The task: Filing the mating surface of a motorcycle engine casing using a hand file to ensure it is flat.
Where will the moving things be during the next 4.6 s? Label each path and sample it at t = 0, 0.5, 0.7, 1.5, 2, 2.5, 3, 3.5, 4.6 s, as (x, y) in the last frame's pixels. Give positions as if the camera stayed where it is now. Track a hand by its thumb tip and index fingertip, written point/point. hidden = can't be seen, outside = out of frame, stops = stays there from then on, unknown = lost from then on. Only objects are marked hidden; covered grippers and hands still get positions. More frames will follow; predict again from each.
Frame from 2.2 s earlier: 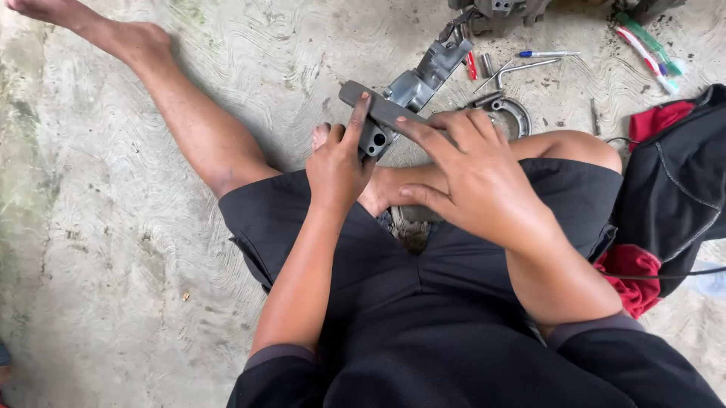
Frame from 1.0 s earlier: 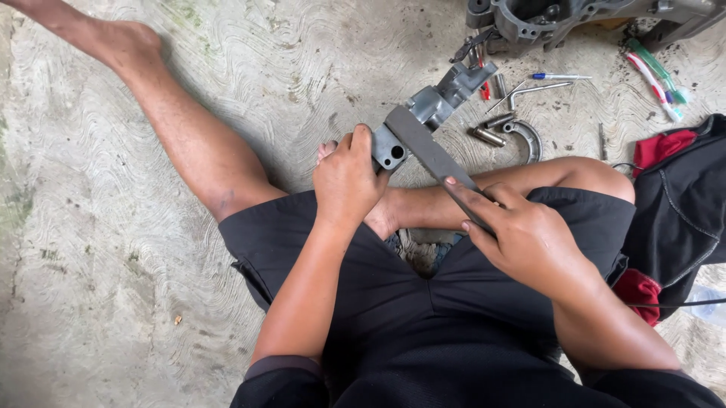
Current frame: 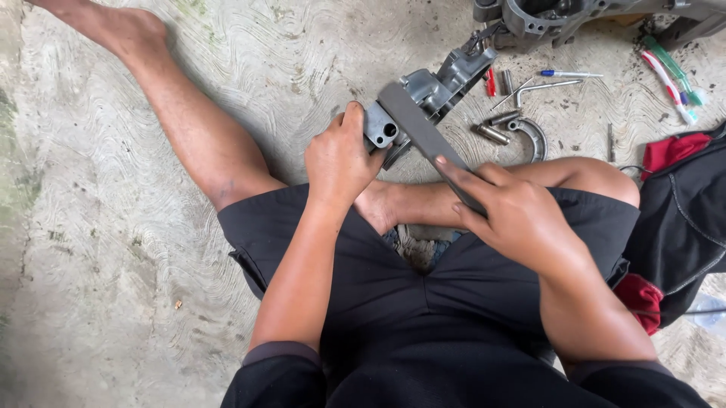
long gray wire brush: (427, 138) (421, 132) (422, 132) (404, 112) (399, 108) (389, 100) (411, 108) (404, 107) (415, 112)
silver engine casing half: (427, 96) (423, 106) (423, 106) (420, 103) (420, 103) (416, 99) (421, 103) (420, 101) (407, 106)
left hand: (380, 152)/(357, 123) (379, 148)/(348, 114) (380, 149)/(350, 111) (373, 145)/(349, 109) (378, 146)/(349, 119) (372, 142)/(341, 113) (375, 137)/(351, 109) (370, 140)/(349, 111) (366, 138)/(341, 107)
right hand: (455, 207)/(444, 172) (454, 191)/(438, 158) (458, 189)/(440, 155) (436, 171)/(419, 136) (428, 167)/(411, 133) (418, 158)/(399, 119) (441, 170)/(415, 120) (429, 169)/(411, 119) (440, 172)/(421, 125)

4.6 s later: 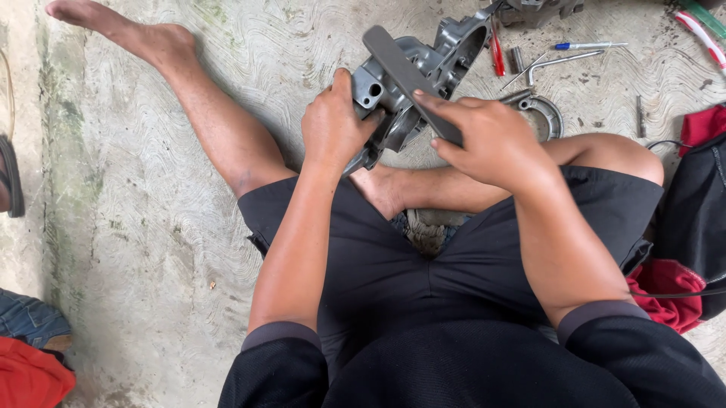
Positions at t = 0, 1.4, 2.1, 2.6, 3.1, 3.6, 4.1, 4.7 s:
long gray wire brush: (413, 82) (424, 75) (427, 87) (428, 88) (420, 99) (424, 93) (426, 93) (420, 92)
right hand: (442, 143)/(419, 94) (455, 140)/(434, 89) (458, 149)/(434, 97) (461, 148)/(437, 98) (458, 162)/(433, 115) (460, 152)/(435, 102) (459, 152)/(435, 104) (448, 151)/(438, 116)

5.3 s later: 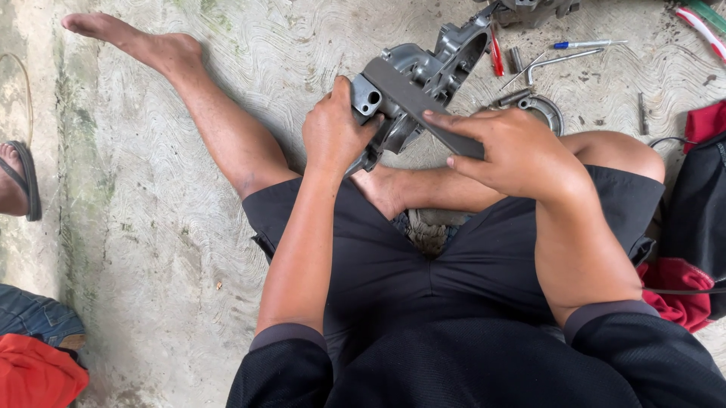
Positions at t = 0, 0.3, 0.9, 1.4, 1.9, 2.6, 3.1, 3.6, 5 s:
long gray wire brush: (420, 105) (420, 102) (419, 106) (418, 99) (418, 90) (402, 76) (385, 63) (413, 102) (443, 97)
left hand: (379, 123)/(347, 95) (379, 123)/(347, 96) (378, 122)/(348, 94) (377, 121)/(345, 91) (372, 119)/(343, 94) (369, 117)/(340, 94) (374, 133)/(345, 109) (380, 141)/(349, 114) (380, 140)/(352, 113)
right hand: (452, 160)/(440, 126) (451, 158)/(440, 123) (452, 162)/(435, 124) (447, 155)/(437, 122) (454, 148)/(427, 100) (427, 139)/(408, 89) (426, 121)/(396, 80) (447, 152)/(423, 123) (492, 153)/(476, 120)

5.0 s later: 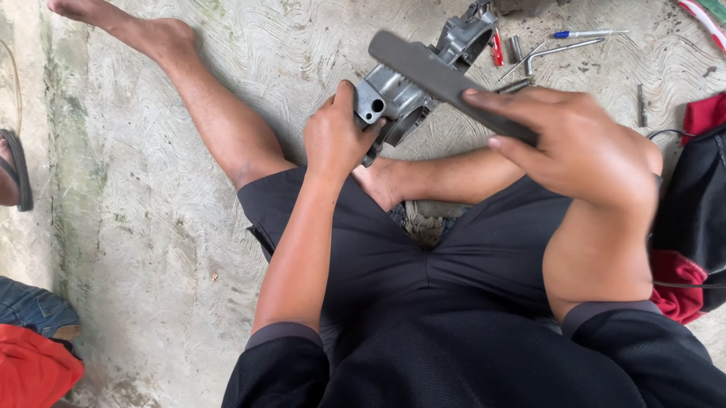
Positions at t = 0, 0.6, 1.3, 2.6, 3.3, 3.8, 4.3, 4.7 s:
long gray wire brush: (447, 83) (427, 105) (426, 100) (427, 105) (404, 93) (438, 97) (420, 101) (459, 63)
left hand: (380, 128)/(351, 99) (376, 123)/(347, 98) (376, 125)/(345, 99) (376, 122)/(345, 95) (378, 122)/(344, 93) (374, 115)/(344, 86) stops
right hand: (497, 142)/(481, 108) (474, 146)/(451, 106) (473, 158)/(443, 107) (471, 162)/(451, 117) (438, 153)/(424, 118) (478, 156)/(461, 106) (462, 156)/(438, 105) (487, 146)/(483, 82)

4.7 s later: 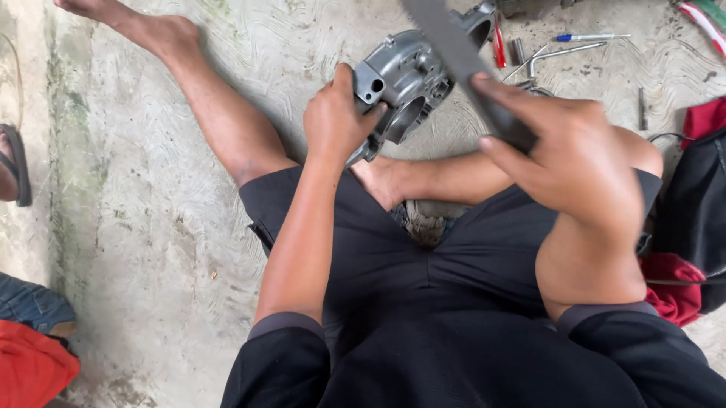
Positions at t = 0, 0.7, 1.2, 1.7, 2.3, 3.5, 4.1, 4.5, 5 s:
long gray wire brush: (463, 59) (402, 54) (400, 53) (401, 48) (396, 62) (442, 28) (441, 30) (447, 27) (439, 37)
silver engine casing half: (413, 77) (416, 81) (420, 76) (430, 80) (429, 80) (439, 67) (440, 66) (439, 67) (436, 72)
left hand: (377, 109)/(347, 83) (381, 120)/(349, 93) (382, 118)/(352, 98) (386, 121)/(360, 95) (386, 119)/(357, 93) (400, 109)/(375, 80) (401, 108)/(373, 80) (400, 116)/(374, 86) (393, 120)/(367, 92)
right hand: (490, 141)/(486, 78) (416, 126)/(408, 70) (425, 126)/(419, 68) (426, 124)/(431, 59) (431, 123)/(424, 72) (453, 104)/(477, 38) (450, 95)/(458, 50) (461, 91)/(467, 40) (477, 98)/(455, 49)

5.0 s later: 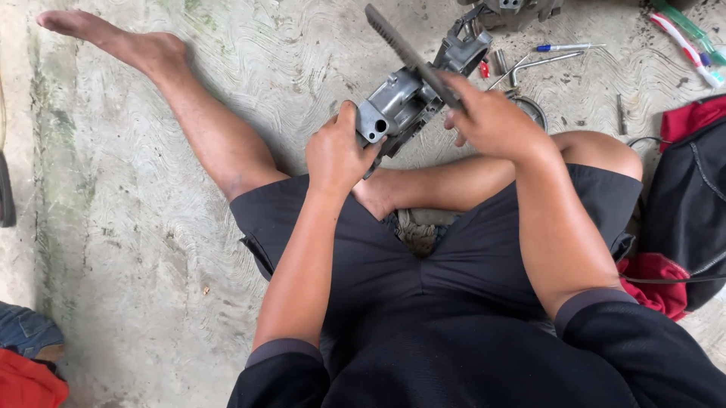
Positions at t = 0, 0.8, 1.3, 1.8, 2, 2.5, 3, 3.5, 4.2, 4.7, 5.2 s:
long gray wire brush: (417, 62) (444, 57) (430, 76) (496, 40) (459, 48) (431, 72) (439, 67) (420, 73) (432, 78) (449, 67) (465, 51)
right hand: (456, 119)/(434, 73) (462, 110)/(464, 111) (467, 126)/(450, 121) (486, 83)/(483, 65) (487, 95)/(488, 73) (480, 108)/(481, 97) (491, 96)/(491, 80) (467, 106)/(464, 89) (481, 105)/(473, 87) (462, 127)/(459, 123) (468, 104)/(461, 95)

